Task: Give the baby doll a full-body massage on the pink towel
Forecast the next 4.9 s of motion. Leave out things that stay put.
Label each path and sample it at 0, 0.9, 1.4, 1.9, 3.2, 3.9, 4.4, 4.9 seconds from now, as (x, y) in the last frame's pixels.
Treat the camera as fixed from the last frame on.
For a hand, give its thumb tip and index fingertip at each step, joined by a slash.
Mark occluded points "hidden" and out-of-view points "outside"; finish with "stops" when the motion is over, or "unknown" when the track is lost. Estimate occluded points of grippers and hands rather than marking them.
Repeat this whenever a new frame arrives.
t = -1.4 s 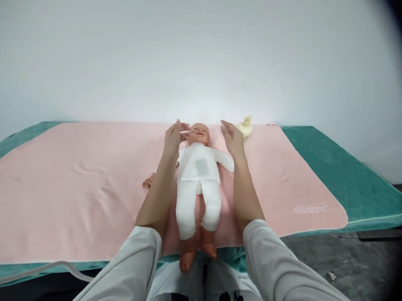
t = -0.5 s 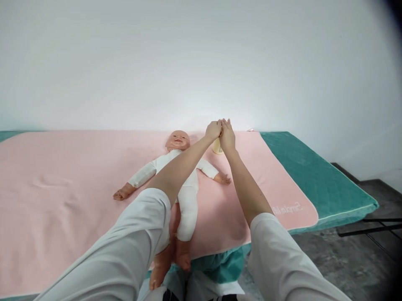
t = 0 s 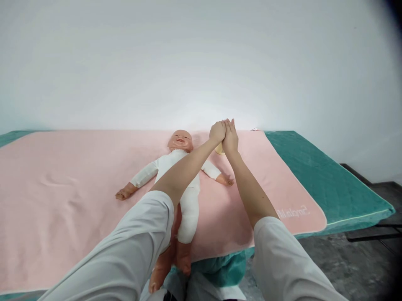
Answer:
left hand: (223, 122)/(227, 128) (212, 150)/(217, 144) (184, 175)/(184, 151) (182, 197)/(180, 164) (156, 172)/(174, 183) (180, 187)/(190, 186) (177, 171)/(185, 164) (164, 163)/(167, 156)
right hand: (224, 130)/(223, 120) (210, 145)/(207, 131) (189, 184)/(183, 158) (172, 184)/(171, 166) (177, 176)/(172, 168) (196, 151)/(191, 149) (197, 157)/(187, 159) (174, 182)/(166, 183)

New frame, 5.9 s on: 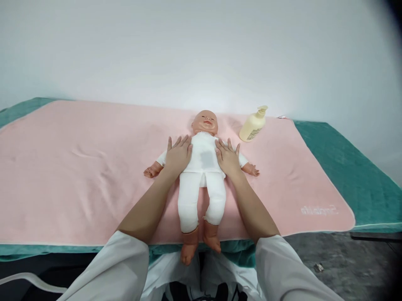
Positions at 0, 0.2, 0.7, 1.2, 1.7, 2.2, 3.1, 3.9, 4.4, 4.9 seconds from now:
left hand: (191, 146)/(192, 137) (193, 146)/(193, 137) (209, 164)/(217, 165) (195, 147)/(198, 138) (189, 146)/(190, 137) (190, 146)/(190, 137) (203, 153)/(208, 150) (198, 150)/(198, 139) (192, 147)/(191, 138) (191, 147)/(191, 137)
right hand: (217, 148)/(214, 140) (217, 148)/(214, 140) (217, 149)/(215, 141) (217, 150)/(215, 141) (214, 155)/(202, 148) (204, 161)/(196, 151) (218, 149)/(215, 141) (218, 149)/(214, 141) (210, 158)/(200, 151) (204, 162)/(194, 157)

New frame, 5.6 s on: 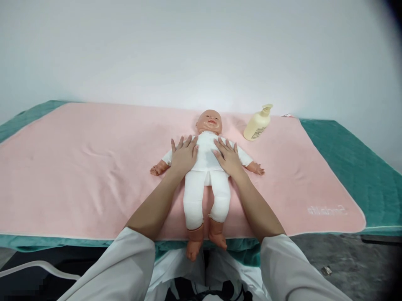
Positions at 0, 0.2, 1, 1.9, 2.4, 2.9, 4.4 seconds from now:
left hand: (196, 146)/(197, 137) (196, 146)/(197, 137) (196, 146)/(197, 137) (162, 150)/(167, 141) (156, 163)/(152, 167) (160, 164)/(152, 163) (203, 161)/(211, 157)
right hand: (214, 150)/(213, 140) (214, 150)/(216, 140) (214, 150)/(215, 140) (261, 161)/(257, 154) (261, 166)/(264, 166) (259, 163)/(264, 161) (215, 172)/(209, 166)

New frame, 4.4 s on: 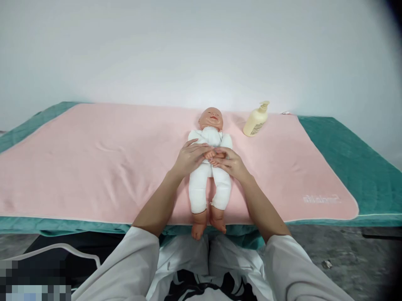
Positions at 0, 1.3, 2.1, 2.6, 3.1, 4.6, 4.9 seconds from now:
right hand: (216, 163)/(211, 158) (260, 150)/(261, 150) (244, 151)/(254, 142) (221, 164)/(217, 161) (222, 163)/(219, 158) (258, 148)/(264, 145) (260, 147)/(267, 139)

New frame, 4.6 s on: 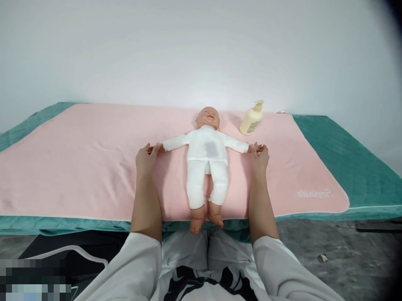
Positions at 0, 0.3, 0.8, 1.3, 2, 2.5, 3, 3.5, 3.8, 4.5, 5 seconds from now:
left hand: (158, 146)/(152, 143) (158, 144)/(141, 133) (200, 153)/(198, 146) (205, 160)/(207, 155) (173, 142)/(164, 133) (160, 144)/(153, 143) (162, 145)/(150, 141) (180, 144)/(173, 135) (201, 155)/(202, 147) (205, 159)/(208, 154) (178, 144)/(177, 136)
right hand: (253, 146)/(259, 143) (256, 144)/(262, 136) (226, 156)/(219, 152) (217, 161)/(210, 160) (249, 145)/(256, 137) (258, 146)/(256, 149) (257, 147)/(258, 145) (240, 150)/(242, 142) (223, 158)/(216, 154) (219, 160)/(212, 154) (242, 148)/(246, 138)

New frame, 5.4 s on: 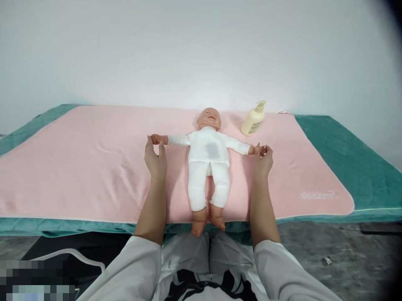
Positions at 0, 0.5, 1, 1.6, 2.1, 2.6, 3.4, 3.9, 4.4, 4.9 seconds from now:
left hand: (160, 143)/(151, 135) (169, 149)/(149, 146) (170, 146)/(154, 135) (202, 161)/(205, 146) (207, 166)/(211, 153) (203, 158)/(201, 147) (160, 148)/(153, 143) (166, 157)/(154, 147) (162, 149)/(151, 140) (198, 154)/(194, 145)
right hand: (257, 148)/(262, 146) (253, 149)/(258, 153) (254, 149)/(264, 142) (227, 158)/(222, 152) (221, 160)/(213, 158) (235, 154)/(235, 144) (257, 148)/(261, 146) (253, 149)/(256, 153) (258, 148)/(262, 141) (226, 160)/(221, 157)

